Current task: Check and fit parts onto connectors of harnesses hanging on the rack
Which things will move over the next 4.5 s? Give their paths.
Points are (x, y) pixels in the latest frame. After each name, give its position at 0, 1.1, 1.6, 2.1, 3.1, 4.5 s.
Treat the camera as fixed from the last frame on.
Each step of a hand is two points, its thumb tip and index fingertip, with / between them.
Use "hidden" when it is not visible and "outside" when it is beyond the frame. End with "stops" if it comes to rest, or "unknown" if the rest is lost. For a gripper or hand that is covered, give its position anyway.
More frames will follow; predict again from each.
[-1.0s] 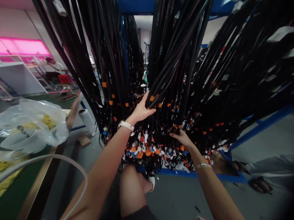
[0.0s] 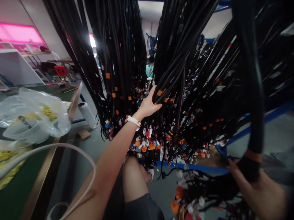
black wire harness with orange tape: (250, 155) hidden hidden (246, 172) (191, 143) (197, 144)
black wire harness with orange tape: (256, 157) hidden hidden (252, 174) (195, 143) (201, 145)
bunch of black wire harnesses: (163, 93) (162, 94) (163, 94) (172, 105) (169, 110) (169, 110)
left hand: (160, 106)/(156, 85) (160, 106)/(155, 87) (160, 106)/(156, 86) (172, 129)/(195, 130) (162, 156)/(160, 153) (160, 175)/(160, 171)

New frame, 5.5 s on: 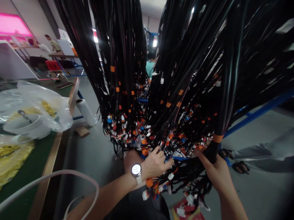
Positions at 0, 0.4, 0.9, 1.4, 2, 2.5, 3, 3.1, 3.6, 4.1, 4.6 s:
black wire harness with orange tape: (216, 138) (216, 139) (223, 141) (224, 143) (189, 134) (171, 124) (164, 120) (166, 121) (166, 120) (168, 120) (165, 118)
black wire harness with orange tape: (220, 139) (220, 140) (228, 143) (228, 146) (198, 139) (218, 145) (217, 146) (216, 146) (180, 133) (175, 130) (172, 129)
left hand: (166, 164)/(171, 160) (169, 167)/(169, 166) (158, 144)/(158, 142) (162, 164)/(166, 161) (164, 188)/(166, 175) (141, 170)/(138, 171) (133, 170)/(131, 164) (137, 173)/(136, 162) (128, 158)/(137, 147) (118, 153)/(124, 149) (121, 153)/(125, 151)
right hand: (197, 151)/(199, 152) (198, 153)/(200, 153) (205, 159)/(206, 160) (205, 168)/(206, 167) (179, 160)/(178, 154) (199, 168)/(195, 161) unknown

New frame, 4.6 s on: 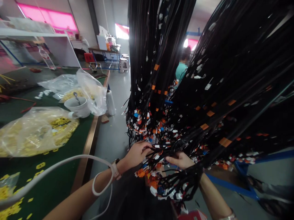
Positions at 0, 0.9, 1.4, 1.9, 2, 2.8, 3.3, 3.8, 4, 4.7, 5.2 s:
black wire harness with orange tape: (204, 126) (203, 124) (204, 124) (205, 125) (205, 125) (206, 125) (208, 126) (209, 126) (209, 127) (210, 128) (207, 126)
black wire harness with orange tape: (225, 142) (224, 141) (228, 140) (224, 134) stops
left hand: (150, 149)/(153, 148) (159, 166)/(154, 169) (153, 155)/(147, 160) (155, 169)/(157, 169) (156, 167)/(157, 172) (154, 170)/(152, 175) (148, 156)/(151, 158) (150, 165)/(153, 161) (149, 170)/(152, 166) (154, 159)/(150, 166) (152, 152)/(146, 160)
right hand: (166, 158)/(163, 157) (169, 151)/(168, 155) (202, 158)/(199, 158) (206, 160)/(209, 156) (202, 162)/(209, 157) (162, 160)/(160, 161) (167, 169)/(163, 171) (162, 166)/(163, 164) (160, 162)/(160, 162) (157, 176)/(157, 184) (161, 180)/(161, 182)

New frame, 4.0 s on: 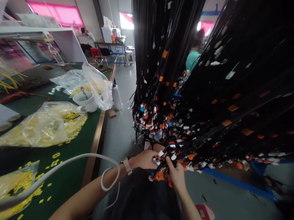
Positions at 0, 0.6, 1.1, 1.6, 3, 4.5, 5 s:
left hand: (156, 165)/(160, 161) (162, 156)/(157, 161) (160, 148)/(153, 156) (159, 151)/(155, 156) (164, 157)/(160, 160) (157, 147)/(153, 151) (156, 148)/(154, 154)
right hand: (167, 158)/(167, 158) (164, 172)/(164, 180) (169, 177)/(168, 178) (170, 177)/(165, 176) unknown

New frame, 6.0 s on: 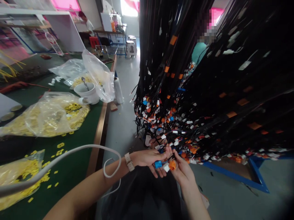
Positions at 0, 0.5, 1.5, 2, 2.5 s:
black wire harness with orange tape: (232, 114) (231, 115) (242, 120) (241, 117) (244, 119)
left hand: (169, 154)/(168, 169) (169, 155)/(168, 170) (189, 153)/(192, 145) (185, 145)/(178, 148) (183, 153)/(182, 155)
right hand: (172, 150)/(173, 150) (171, 152)/(172, 151) (165, 180)/(159, 187) (182, 183)/(175, 171) (181, 163)/(179, 158)

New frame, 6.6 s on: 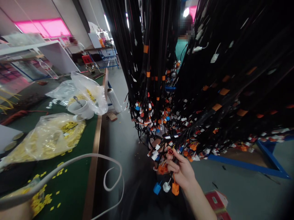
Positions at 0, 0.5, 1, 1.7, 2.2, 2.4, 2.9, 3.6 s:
small yellow plastic clip: hidden hidden hidden (152, 144) (161, 147) (162, 147) (162, 146) (164, 147)
right hand: (173, 150)/(170, 154) (173, 150)/(171, 154) (172, 149)/(170, 154) (171, 146)/(170, 153) (170, 144)/(168, 150) stops

